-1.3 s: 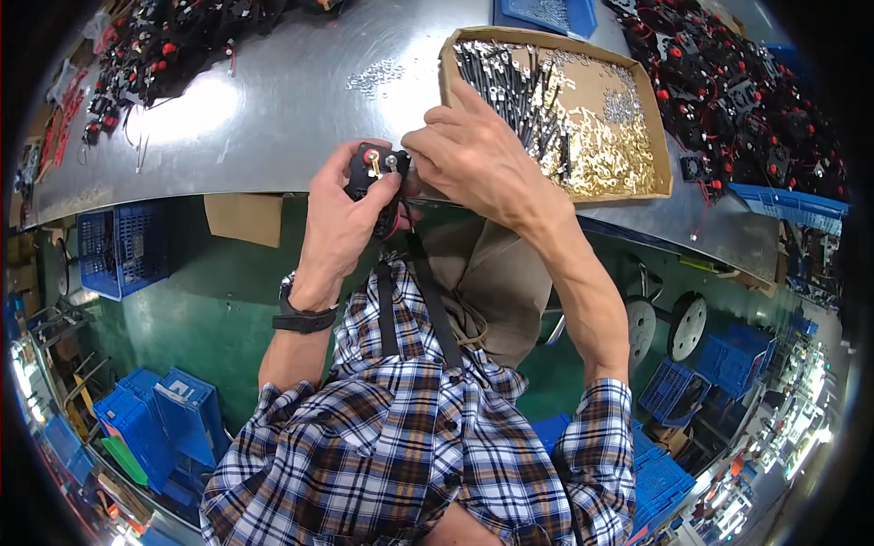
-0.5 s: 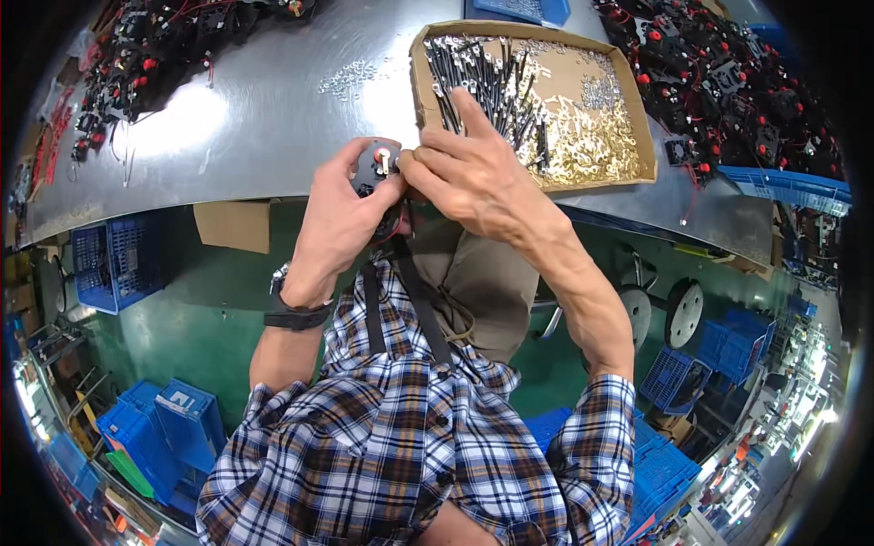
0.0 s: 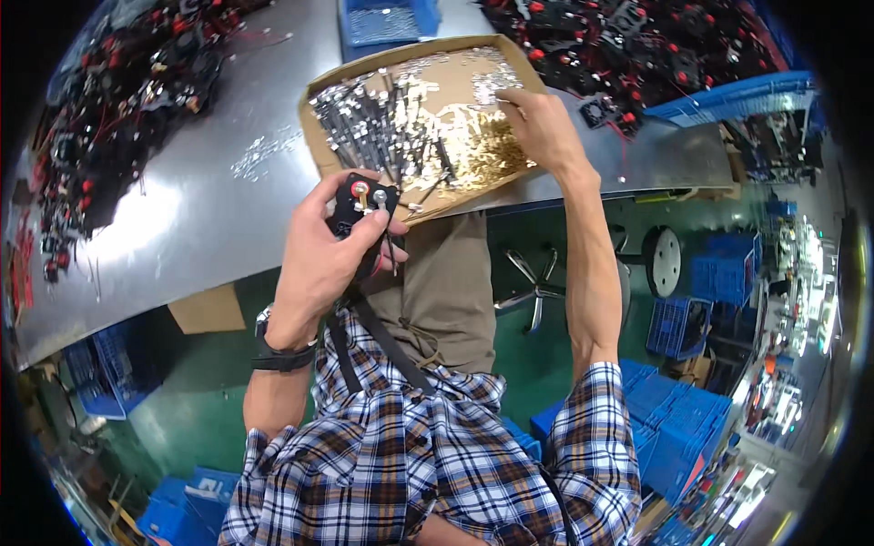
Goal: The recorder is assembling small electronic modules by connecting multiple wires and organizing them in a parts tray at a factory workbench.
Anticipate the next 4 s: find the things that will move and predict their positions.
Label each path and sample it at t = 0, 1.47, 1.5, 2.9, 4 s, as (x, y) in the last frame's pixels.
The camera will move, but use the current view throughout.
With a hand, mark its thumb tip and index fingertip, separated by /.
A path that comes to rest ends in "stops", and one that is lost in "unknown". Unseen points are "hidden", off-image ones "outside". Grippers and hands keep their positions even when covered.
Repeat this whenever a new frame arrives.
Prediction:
black module with red terminal: (363, 205) (378, 197) (380, 196) (395, 197) (227, 164)
left hand: (384, 208)/(379, 183) (405, 199)/(400, 180) (403, 201)/(399, 181) (414, 208)/(409, 180) (233, 145)/(225, 120)
right hand: (502, 105)/(498, 95) (442, 101)/(443, 95) (432, 129)/(432, 122) (413, 202)/(427, 194) (541, 137)/(553, 108)

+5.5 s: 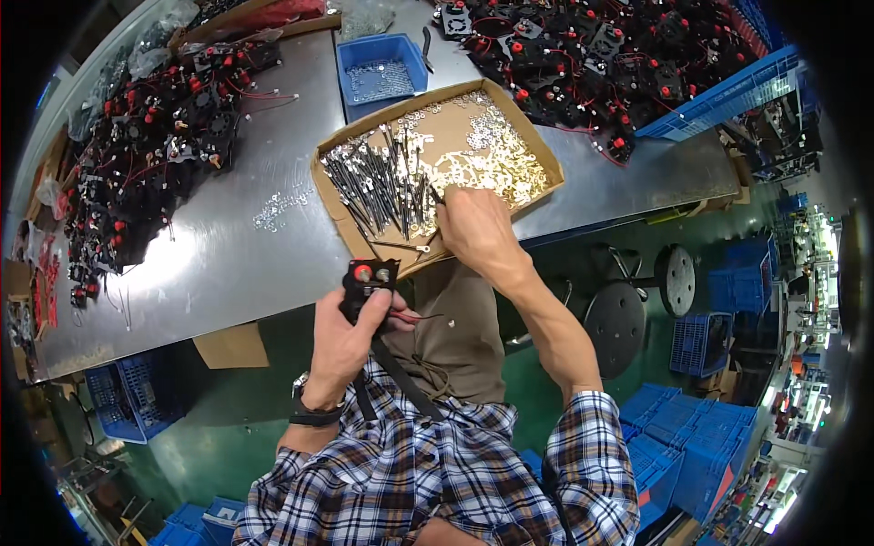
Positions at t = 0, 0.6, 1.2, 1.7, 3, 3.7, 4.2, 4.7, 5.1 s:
black module with red terminal: (370, 285) (393, 242) (376, 249) (372, 255) (383, 239) (373, 248) (378, 245) stops
short black wire with metal lugs: (434, 195) (426, 245) (413, 249) (408, 249) hidden (408, 248) hidden hidden hidden
left hand: (381, 289)/(389, 290) (403, 243)/(392, 209) (398, 246)/(387, 224) (387, 255)/(381, 235) (391, 246)/(385, 231) stops
right hand: (441, 207)/(456, 212) (438, 257)/(445, 251) (446, 249)/(444, 238) (479, 131)/(476, 130) (400, 235)/(405, 240) (469, 138)/(474, 135) (393, 234)/(400, 235) (394, 239)/(390, 232) (395, 248)/(396, 233)

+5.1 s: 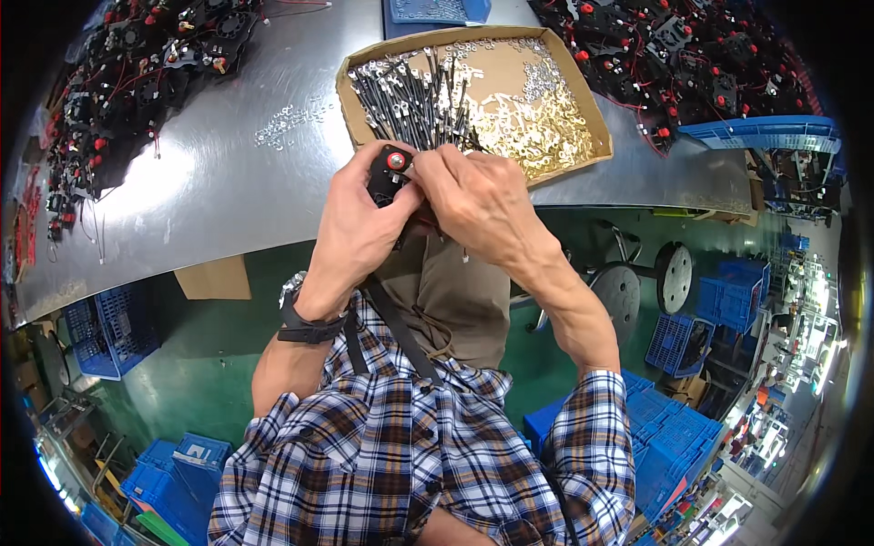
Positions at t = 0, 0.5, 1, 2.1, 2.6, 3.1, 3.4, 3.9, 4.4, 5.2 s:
right hand: (425, 186)/(430, 169) (433, 179)/(431, 167) (441, 190)/(424, 163) (441, 193)/(431, 166) (446, 188)/(438, 166) (443, 187)/(447, 172) (437, 189)/(436, 170) (440, 188)/(429, 166) (436, 185)/(426, 165) (435, 167)/(442, 173)

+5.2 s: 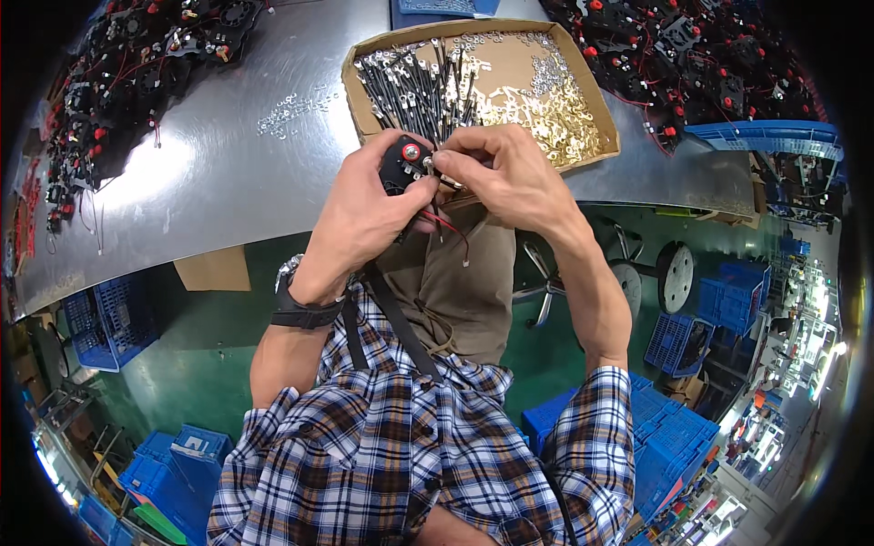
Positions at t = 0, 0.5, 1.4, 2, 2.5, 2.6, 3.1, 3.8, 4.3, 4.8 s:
black module with red terminal: (406, 165) (405, 165) (408, 164) (405, 166) (408, 166) (413, 167) (410, 169) (411, 167) (421, 169) (426, 172)
small silver nut: (427, 161) (426, 161) (429, 162) (431, 164) (433, 166) (434, 167) (428, 165) (431, 166) (442, 171) (447, 174)
left hand: (434, 176)/(431, 160) (433, 174)/(429, 156) (436, 175)/(430, 158) (434, 177)/(430, 161) (428, 183)/(428, 155) (436, 184)/(435, 159) (434, 182)/(431, 162) (437, 184)/(438, 162) (445, 186)/(444, 163) (449, 188)/(448, 166)
right hand: (441, 160)/(447, 166) (439, 164)/(440, 165) (440, 163)/(441, 156) (432, 168)/(451, 165) (432, 185)/(454, 169) (467, 175)/(473, 152) (513, 102)/(507, 95) (515, 99)/(513, 96) (469, 152)/(447, 135) (469, 165)/(433, 146)

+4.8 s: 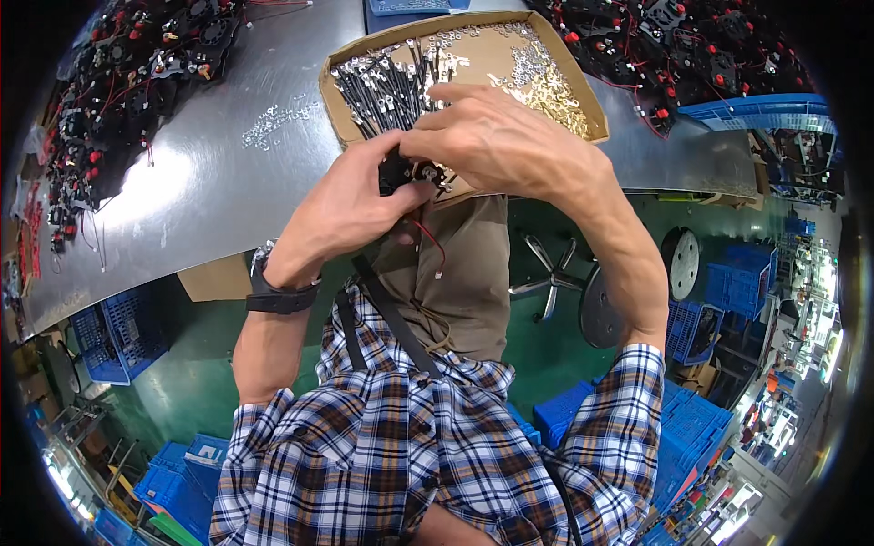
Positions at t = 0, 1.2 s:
left hand: (430, 186)/(431, 164) (404, 167)/(421, 157)
right hand: (451, 161)/(413, 146) (446, 35)/(456, 34)

